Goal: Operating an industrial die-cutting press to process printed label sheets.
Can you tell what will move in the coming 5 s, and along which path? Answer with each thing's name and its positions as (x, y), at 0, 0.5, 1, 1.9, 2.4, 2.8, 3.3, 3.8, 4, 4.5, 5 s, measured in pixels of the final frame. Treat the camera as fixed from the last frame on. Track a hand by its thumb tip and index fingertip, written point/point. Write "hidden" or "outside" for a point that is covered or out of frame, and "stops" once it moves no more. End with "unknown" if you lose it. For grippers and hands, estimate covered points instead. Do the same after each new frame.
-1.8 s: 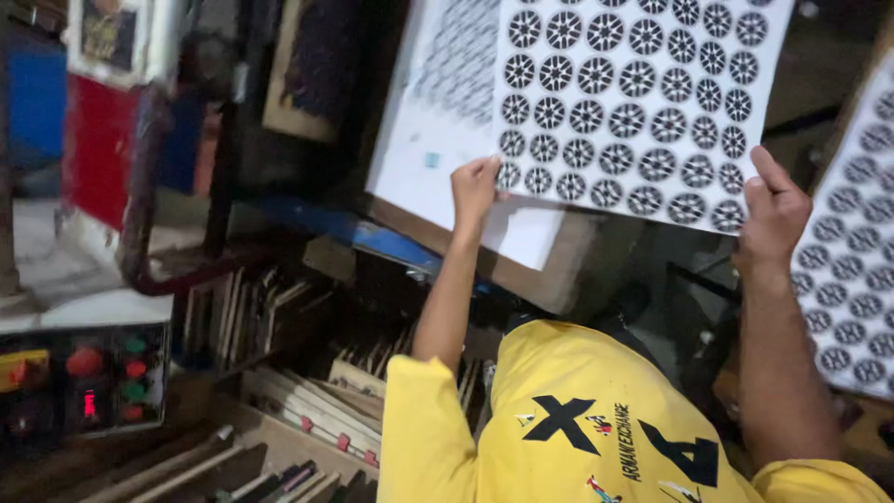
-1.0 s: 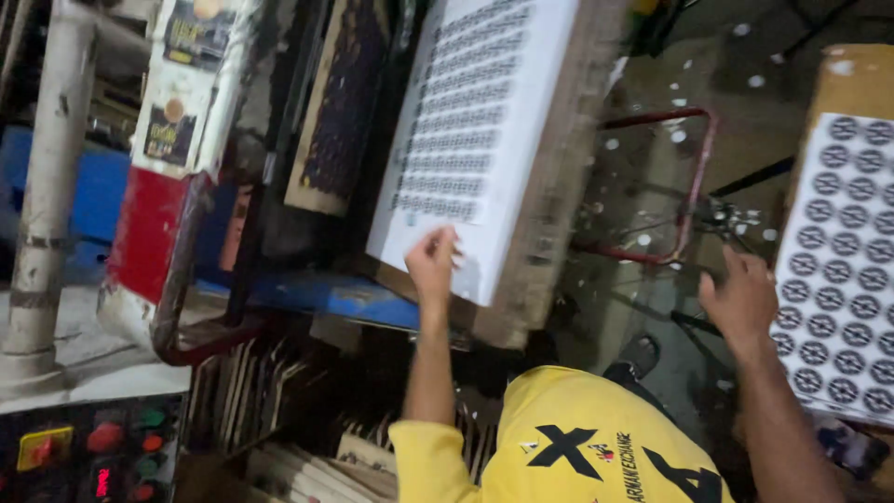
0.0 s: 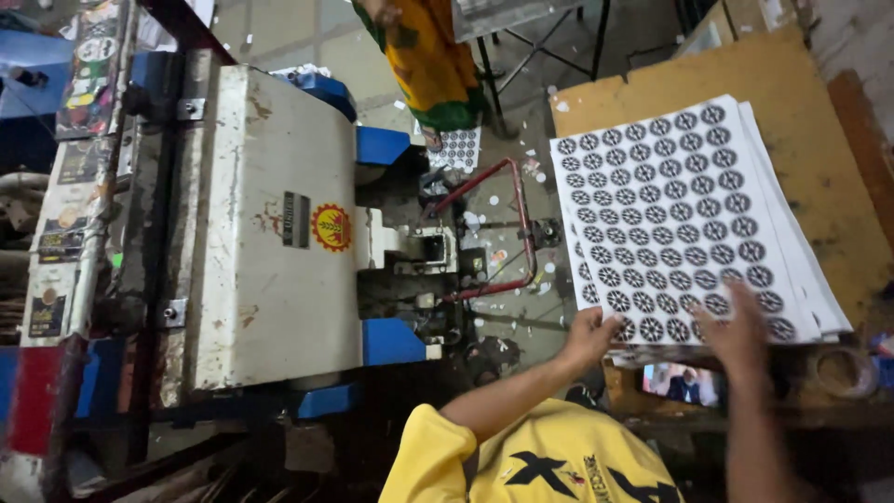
wheel-print label sheet: (668, 226) (487, 197) (390, 205) hidden hidden hidden hidden hidden hidden hidden hidden
wheel-print label sheet: hidden (667, 240) (667, 240) (667, 240) (651, 228) (649, 231) (427, 204) (368, 223) (285, 233) stops
left hand: (620, 317)/(625, 319) (417, 300)/(425, 297) (339, 279)/(337, 282) (589, 358)/(589, 339) (587, 339)/(589, 337) (605, 335)/(606, 330) (370, 285)/(378, 293) (317, 310)/(314, 318) (281, 327)/(281, 322) (582, 357)/(582, 346) (577, 338)/(579, 334)
right hand: (695, 308)/(727, 279) (599, 267)/(590, 258) (441, 263)/(440, 242) (594, 327)/(600, 297) (841, 283)/(875, 255) (864, 278)/outside (509, 246)/(511, 225) (418, 250)/(409, 235) (521, 265)/(518, 247) (590, 324)/(595, 296) (840, 286)/(861, 257)

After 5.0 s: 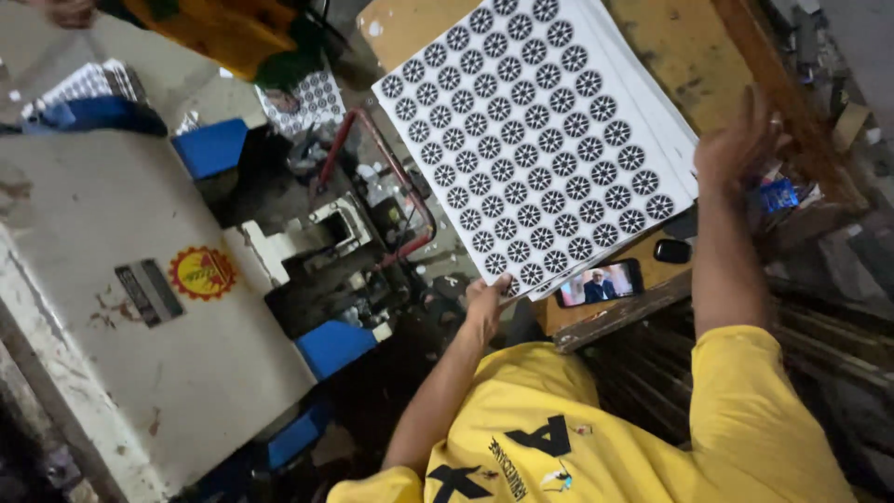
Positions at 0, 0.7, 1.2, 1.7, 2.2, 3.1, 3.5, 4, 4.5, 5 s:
wheel-print label sheet: (524, 147) (297, 217) (222, 278) hidden hidden (169, 320) hidden hidden hidden hidden
wheel-print label sheet: hidden (546, 165) (546, 165) (546, 165) (504, 155) (281, 260) (247, 271) hidden hidden hidden
wheel-print label sheet: hidden hidden hidden hidden hidden (507, 203) (507, 203) (507, 203) (516, 168) (514, 191)
left hand: (507, 278)/(507, 273) (278, 320)/(291, 320) (251, 348)/(258, 354) (324, 368)/(332, 359) (490, 273)/(493, 269) (263, 352)/(284, 354) (252, 329)/(257, 334) (245, 414)/(249, 402) (469, 316)/(469, 304) (467, 276)/(472, 268)
right hand: (731, 125)/(744, 86) (392, 226)/(388, 183) (300, 265)/(274, 249) (493, 276)/(498, 235) (585, 214)/(595, 152) (398, 236)/(386, 214) (315, 282)/(304, 269) (455, 273)/(455, 233) (476, 276)/(470, 239) (623, 226)/(645, 195)

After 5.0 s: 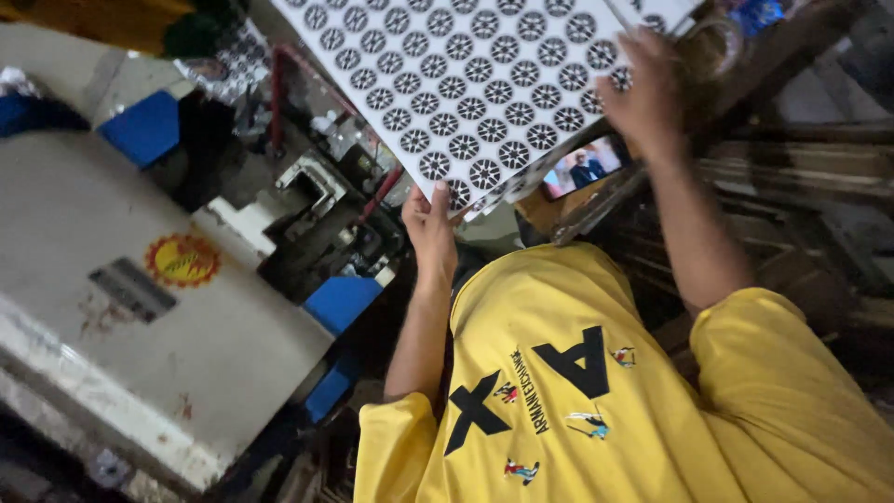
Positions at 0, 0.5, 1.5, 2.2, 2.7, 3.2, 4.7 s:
wheel-print label sheet: (468, 70) (251, 186) hidden hidden hidden hidden hidden
wheel-print label sheet: hidden (398, 97) (398, 97) (456, 48) (341, 126) (198, 228) hidden
wheel-print label sheet: hidden hidden hidden hidden outside outside (443, 55)
left hand: (439, 181)/(443, 172) (264, 315)/(278, 300) (256, 370)/(262, 362) (462, 184)/(467, 183) (362, 235)/(360, 216) (253, 293)/(258, 297) (444, 180)/(445, 171)
right hand: (600, 83)/(618, 36) (389, 147)/(369, 127) (422, 178)/(402, 138) (451, 168)/(460, 107) (526, 130)/(518, 99) (292, 194)/(276, 166) (472, 142)/(476, 89)

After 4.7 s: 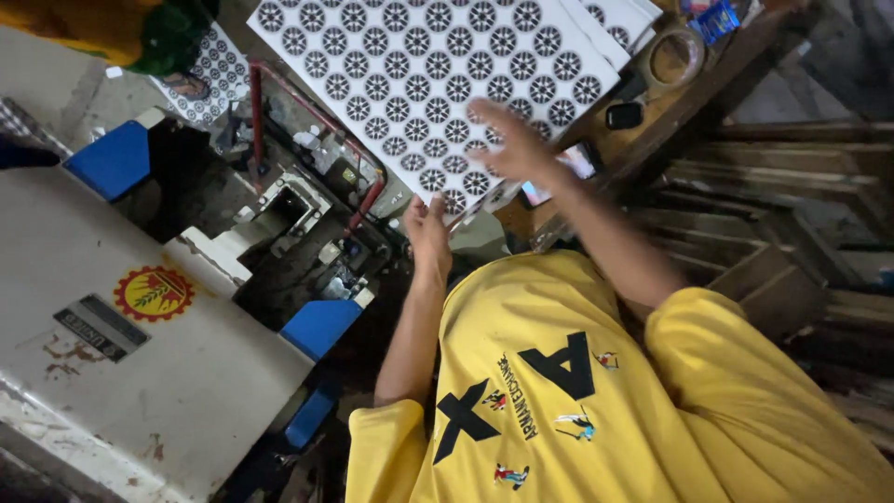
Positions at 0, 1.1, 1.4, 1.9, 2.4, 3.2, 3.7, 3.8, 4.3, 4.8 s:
wheel-print label sheet: (433, 70) (236, 201) (238, 219) hidden hidden (106, 369) hidden hidden hidden hidden
wheel-print label sheet: hidden (451, 73) (451, 73) (451, 73) (422, 73) (246, 213) (203, 260) (191, 277) hidden hidden
wheel-print label sheet: hidden hidden hidden hidden hidden (471, 69) (471, 69) (471, 69) (471, 69) (423, 74)
left hand: (440, 195)/(440, 186) (227, 323)/(233, 325) (245, 350)/(240, 357) (340, 306)/(337, 294) (446, 214)/(440, 205) (239, 327)/(255, 318) (235, 327)/(240, 332) (234, 340)/(234, 349) (321, 318)/(323, 305) (429, 208)/(429, 200)
right hand: (467, 157)/(469, 104) (268, 231)/(247, 207) (259, 265)/(246, 256) (430, 213)/(413, 165) (426, 211)/(411, 163) (367, 183)/(347, 163) (274, 259)/(254, 246) (265, 266)/(243, 258) (416, 216)/(407, 163) (415, 204)/(405, 157)

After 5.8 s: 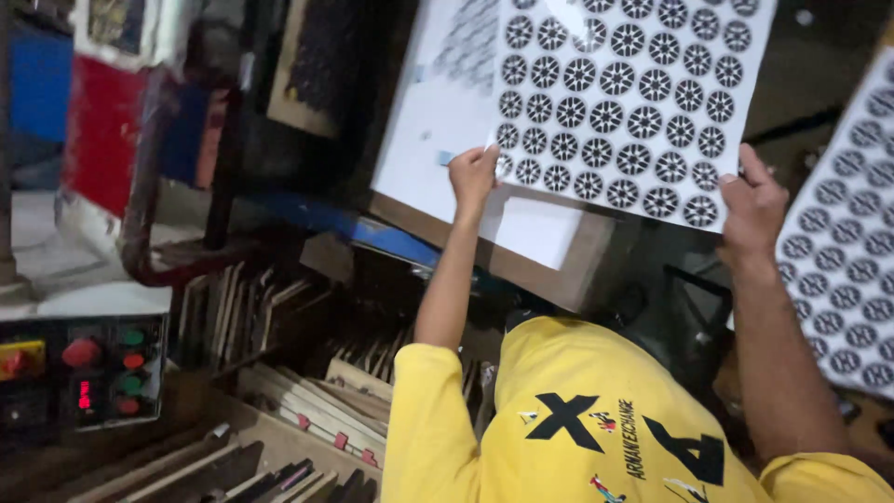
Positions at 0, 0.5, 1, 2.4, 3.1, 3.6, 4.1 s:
wheel-print label sheet: (626, 91) (543, 80) hidden (466, 73) hidden hidden hidden
wheel-print label sheet: (845, 251) (845, 251) (845, 251) (658, 108) (501, 65) hidden hidden
wheel-print label sheet: hidden hidden hidden (845, 239) (845, 239) (845, 239) (827, 250)
left hand: (496, 146)/(500, 159) (434, 145)/(427, 151) (593, 233)/(598, 227) (513, 165)/(518, 178) (400, 133)/(393, 123) (680, 290)/(687, 289) (713, 326)/(704, 307)
right hand: (724, 182)/(725, 153) (604, 176)/(620, 139) (716, 285)/(771, 257) (768, 198)/(776, 168) (652, 182)/(647, 167) (711, 294)/(762, 259) (737, 289)/(772, 253)

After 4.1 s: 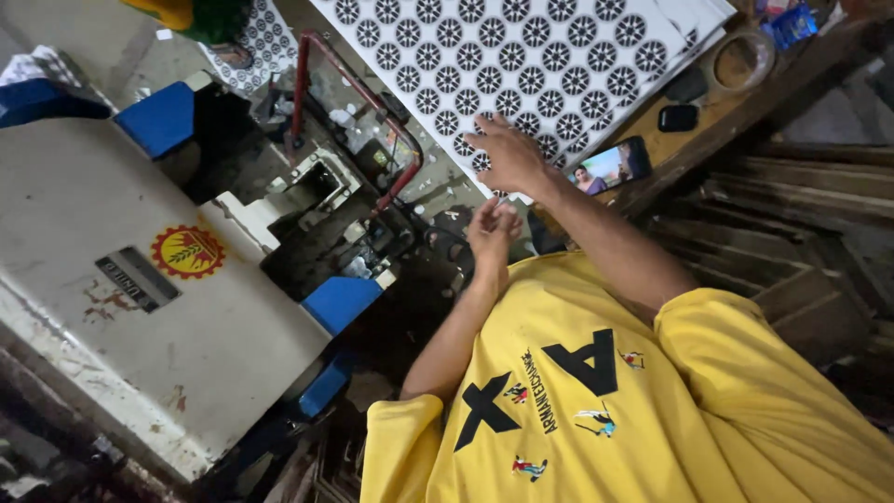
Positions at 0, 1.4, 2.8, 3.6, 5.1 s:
wheel-print label sheet: (510, 63) (253, 208) hidden hidden hidden
wheel-print label sheet: hidden (366, 187) (490, 83) (225, 227) hidden
wheel-print label sheet: hidden hidden hidden (429, 178) (460, 64)
left hand: (510, 210)/(498, 199) (259, 328)/(264, 329) (481, 169)/(487, 162) (249, 287)/(256, 290) (452, 164)/(461, 160)
right hand: (482, 178)/(465, 134) (291, 259)/(273, 250) (589, 100)/(612, 39) (300, 204)/(283, 175) (578, 90)/(596, 37)

